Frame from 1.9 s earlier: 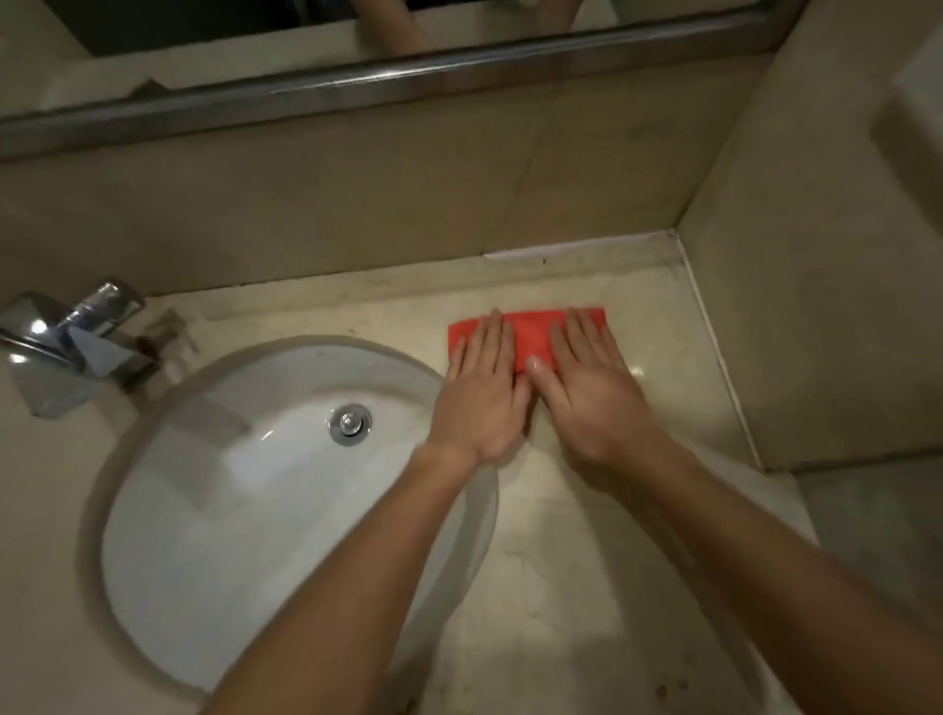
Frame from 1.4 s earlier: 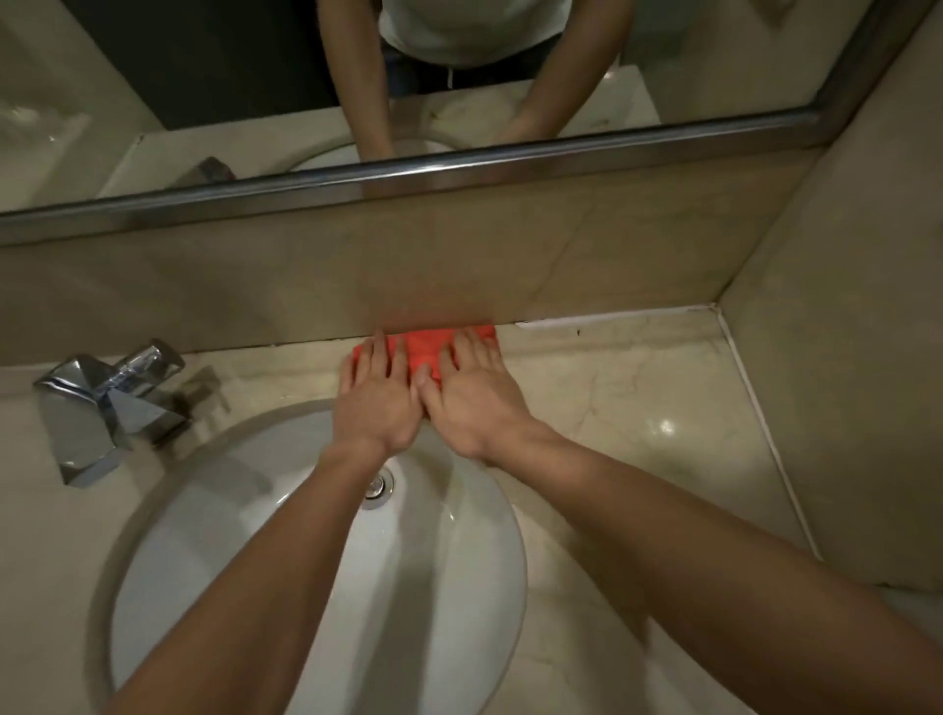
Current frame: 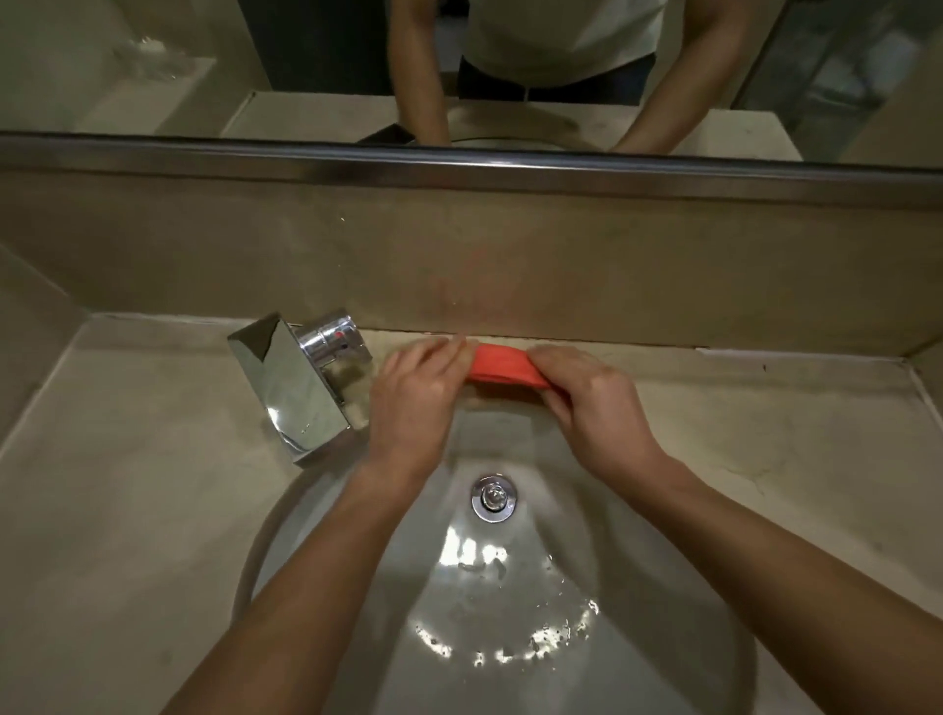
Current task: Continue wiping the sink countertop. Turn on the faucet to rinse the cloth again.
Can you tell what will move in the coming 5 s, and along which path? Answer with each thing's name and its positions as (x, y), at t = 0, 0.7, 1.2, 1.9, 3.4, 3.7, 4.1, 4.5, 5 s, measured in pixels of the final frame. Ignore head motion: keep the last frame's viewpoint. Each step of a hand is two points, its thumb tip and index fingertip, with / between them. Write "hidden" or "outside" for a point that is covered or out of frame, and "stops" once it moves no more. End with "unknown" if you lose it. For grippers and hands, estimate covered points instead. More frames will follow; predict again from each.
red cloth: (498, 366) (415, 371) (633, 373) (923, 517) outside outside outside outside outside
left hand: (447, 380)/(467, 348) (423, 391)/(389, 367) (635, 399)/(615, 369) (920, 594)/(885, 524) outside outside outside outside outside
right hand: (541, 388)/(527, 360) (434, 409)/(428, 360) (656, 407)/(653, 362) outside/(930, 493) outside outside outside outside (479, 678)/(510, 680)

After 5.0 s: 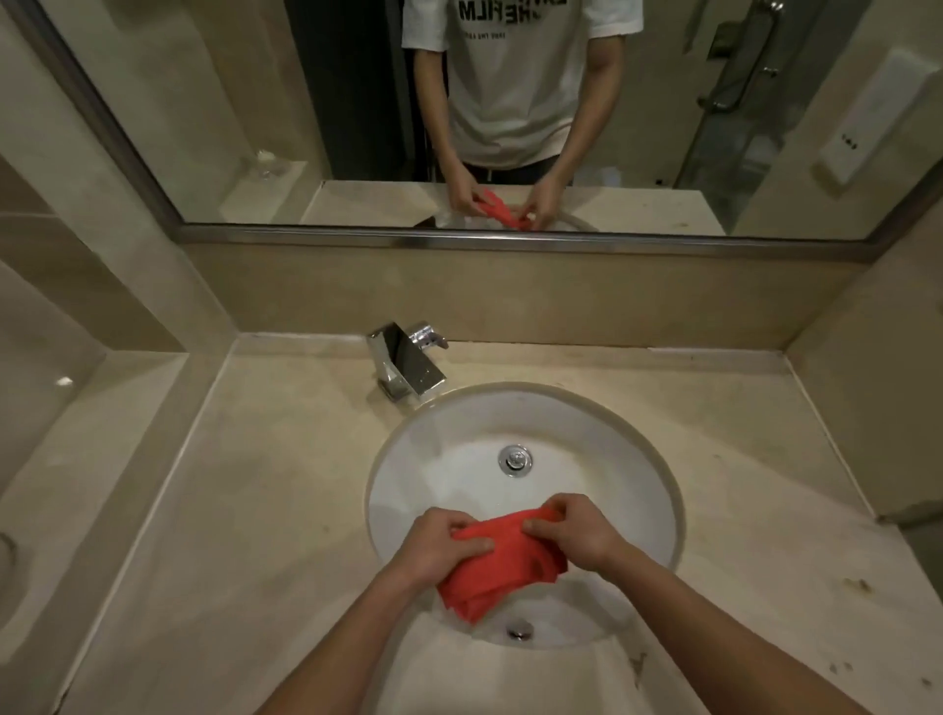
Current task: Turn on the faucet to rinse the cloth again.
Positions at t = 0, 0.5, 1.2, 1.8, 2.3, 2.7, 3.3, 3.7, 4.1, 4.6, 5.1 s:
red cloth: (504, 560) (456, 489) (447, 471) (448, 464) (451, 454) (456, 463) (444, 466) (449, 462) (447, 464) (447, 450) (460, 449)
left hand: (499, 546)/(492, 546) (452, 471)/(453, 471) (442, 457)/(442, 454) (450, 459)/(447, 435) (425, 423)/(429, 430) (428, 421)/(437, 426) (413, 423)/(430, 442) (421, 419)/(431, 437) (421, 424)/(448, 446) (422, 420)/(439, 435) (429, 419)/(451, 429)
right hand: (522, 527)/(540, 528) (431, 342)/(436, 342) (445, 335)/(450, 348) (461, 425)/(447, 444) (456, 445)/(462, 452) (470, 437)/(460, 456) (447, 425)/(455, 460) (451, 424)/(447, 447) (446, 422)/(433, 456) (461, 385)/(449, 421) (463, 323)/(441, 337)

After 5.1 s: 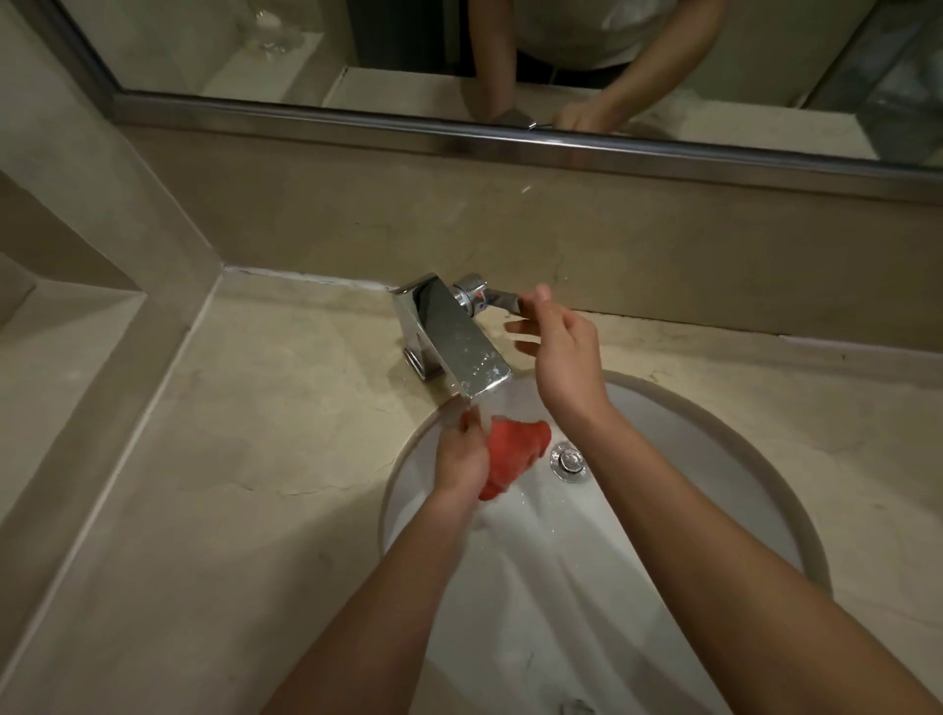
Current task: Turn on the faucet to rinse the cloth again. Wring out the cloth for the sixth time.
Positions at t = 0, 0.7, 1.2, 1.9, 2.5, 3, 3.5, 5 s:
red cloth: (508, 453) (483, 443) (474, 456) (496, 455) (491, 470) (509, 472) (517, 536) (584, 549)
left hand: (470, 409)/(497, 424) (429, 393)/(473, 404) (446, 413)/(484, 437) (493, 424)/(502, 448) (473, 421)/(494, 449) (523, 420)/(499, 461) (530, 434)/(515, 491) (601, 491)/(549, 531)
right hand: (540, 285)/(504, 304) (526, 398)/(497, 424) (491, 392)/(468, 441) (510, 406)/(493, 442) (495, 420)/(483, 446) (543, 292)/(503, 303) (558, 409)/(519, 464) (557, 593)/(604, 578)

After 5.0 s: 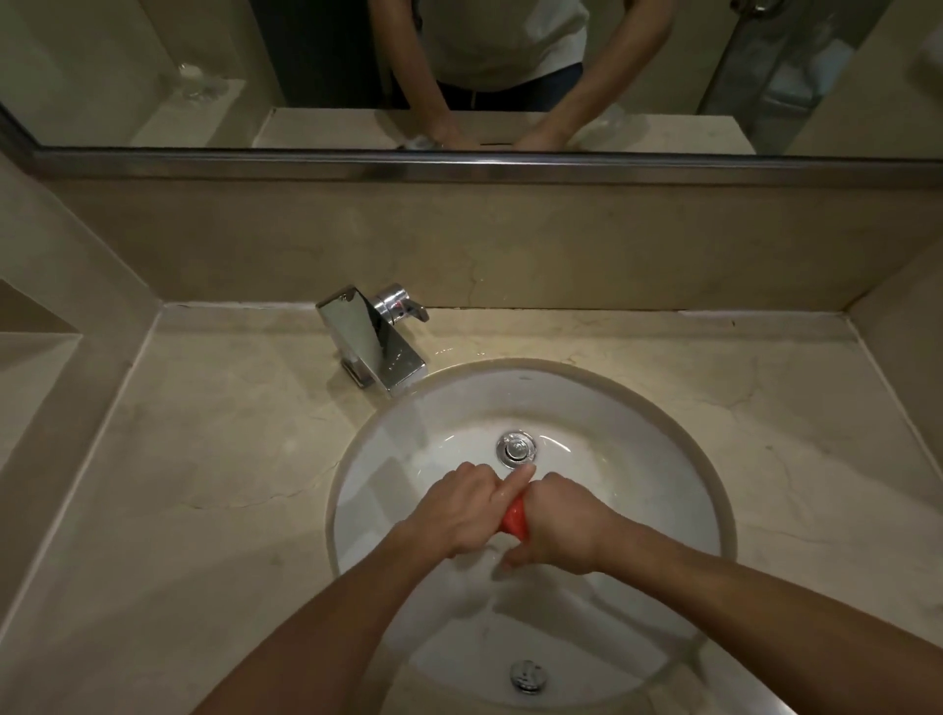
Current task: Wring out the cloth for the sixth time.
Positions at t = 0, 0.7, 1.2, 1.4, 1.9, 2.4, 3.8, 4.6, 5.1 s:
red cloth: (514, 517) (505, 495) (515, 514) (516, 509) (509, 475) (524, 492) (503, 476) (526, 508) (488, 510)
left hand: (524, 463)/(482, 506) (502, 413)/(509, 452) (524, 396)/(539, 413) (531, 407)/(532, 429) (503, 402)/(513, 432) (543, 406)/(534, 412) (461, 435)/(478, 453) (566, 446)/(551, 450) (440, 460)/(462, 481)
right hand: (496, 562)/(532, 540) (469, 546)/(505, 546) (552, 444)/(450, 507) (529, 453)/(480, 511) (531, 438)/(500, 500) unknown

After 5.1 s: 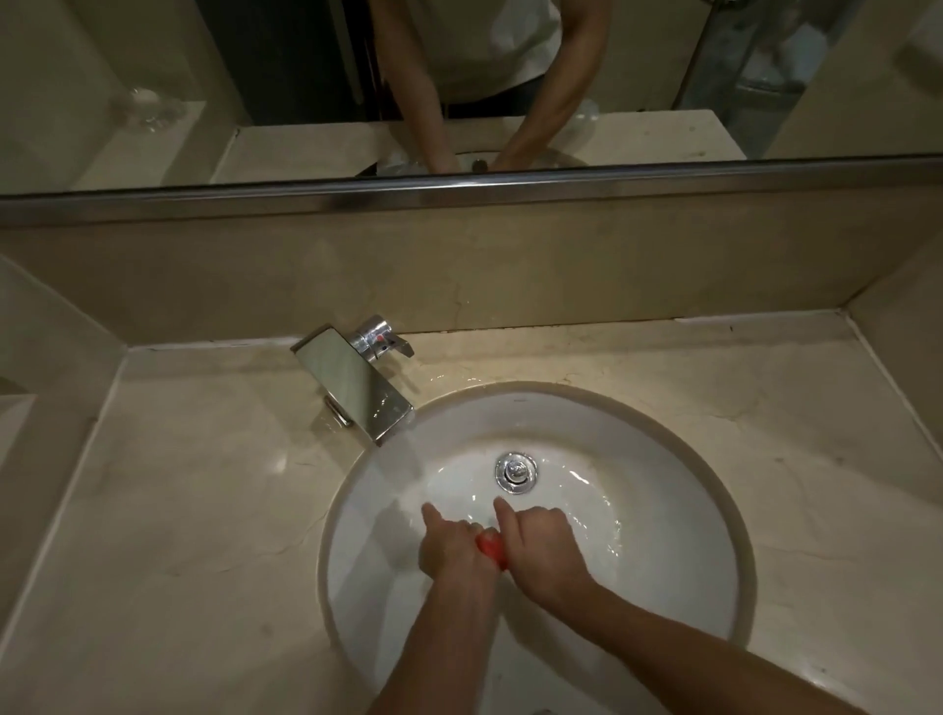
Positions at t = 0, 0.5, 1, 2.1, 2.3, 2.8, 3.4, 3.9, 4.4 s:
red cloth: (491, 547) (505, 543) (530, 583) (526, 564) (525, 579) (556, 550) (520, 519) (517, 502) (506, 527)
left hand: (437, 496)/(462, 519) (479, 473)/(495, 513) (482, 525)/(506, 558) (474, 563)/(467, 503) (464, 560)/(457, 496) (456, 460)/(494, 459) (464, 475)/(514, 497) (481, 456)/(533, 464) (475, 484)/(490, 471)
right hand: (523, 497)/(498, 536) (536, 495)/(539, 561) (570, 487)/(555, 568) (570, 528)/(564, 537) (569, 543)/(550, 545) (589, 512)/(548, 494) (551, 492)/(524, 487) (527, 497)/(554, 506) (538, 475)/(541, 503)

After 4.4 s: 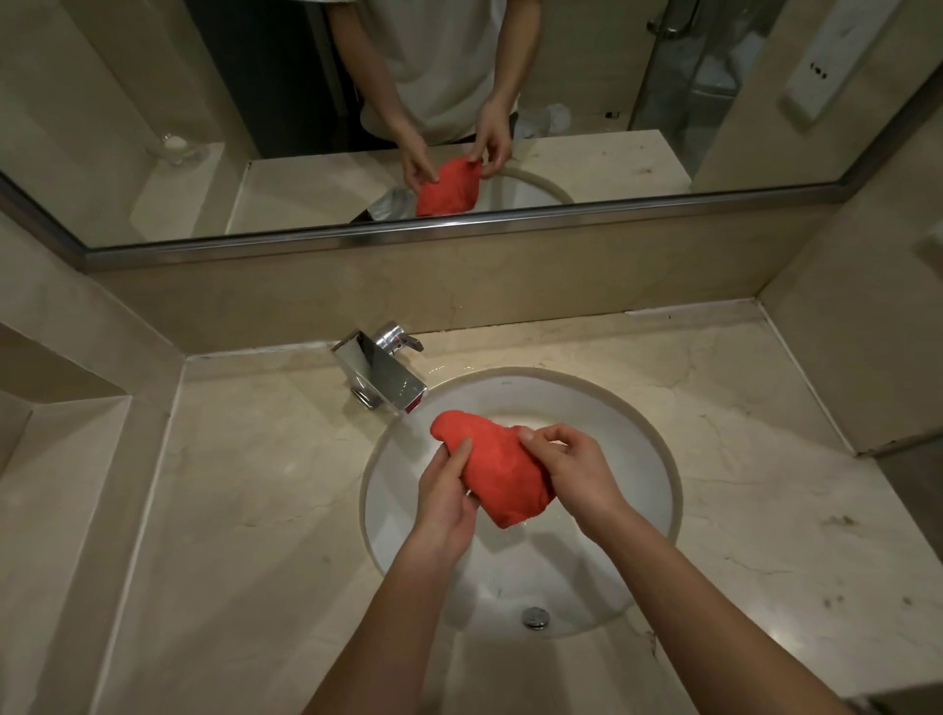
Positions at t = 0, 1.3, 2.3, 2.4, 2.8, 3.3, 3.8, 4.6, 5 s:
red cloth: (498, 466) (522, 476) (506, 498) (503, 495) (503, 491) (485, 486) (487, 505) (508, 514) (523, 488)
left hand: (474, 439)/(484, 431) (465, 441)/(484, 445) (489, 468)/(503, 455) (484, 469)/(499, 453) (455, 445)/(509, 461) (442, 444)/(494, 450) (470, 487)/(481, 464) (498, 540)/(493, 524) (471, 509)/(479, 496)
right hand: (518, 426)/(521, 447) (521, 445)/(514, 430) (511, 453)/(519, 439) (514, 448)/(523, 436) (515, 418)/(459, 456) (486, 452)/(497, 424) (501, 468)/(493, 462) (517, 467)/(506, 469) (543, 455)/(526, 451)

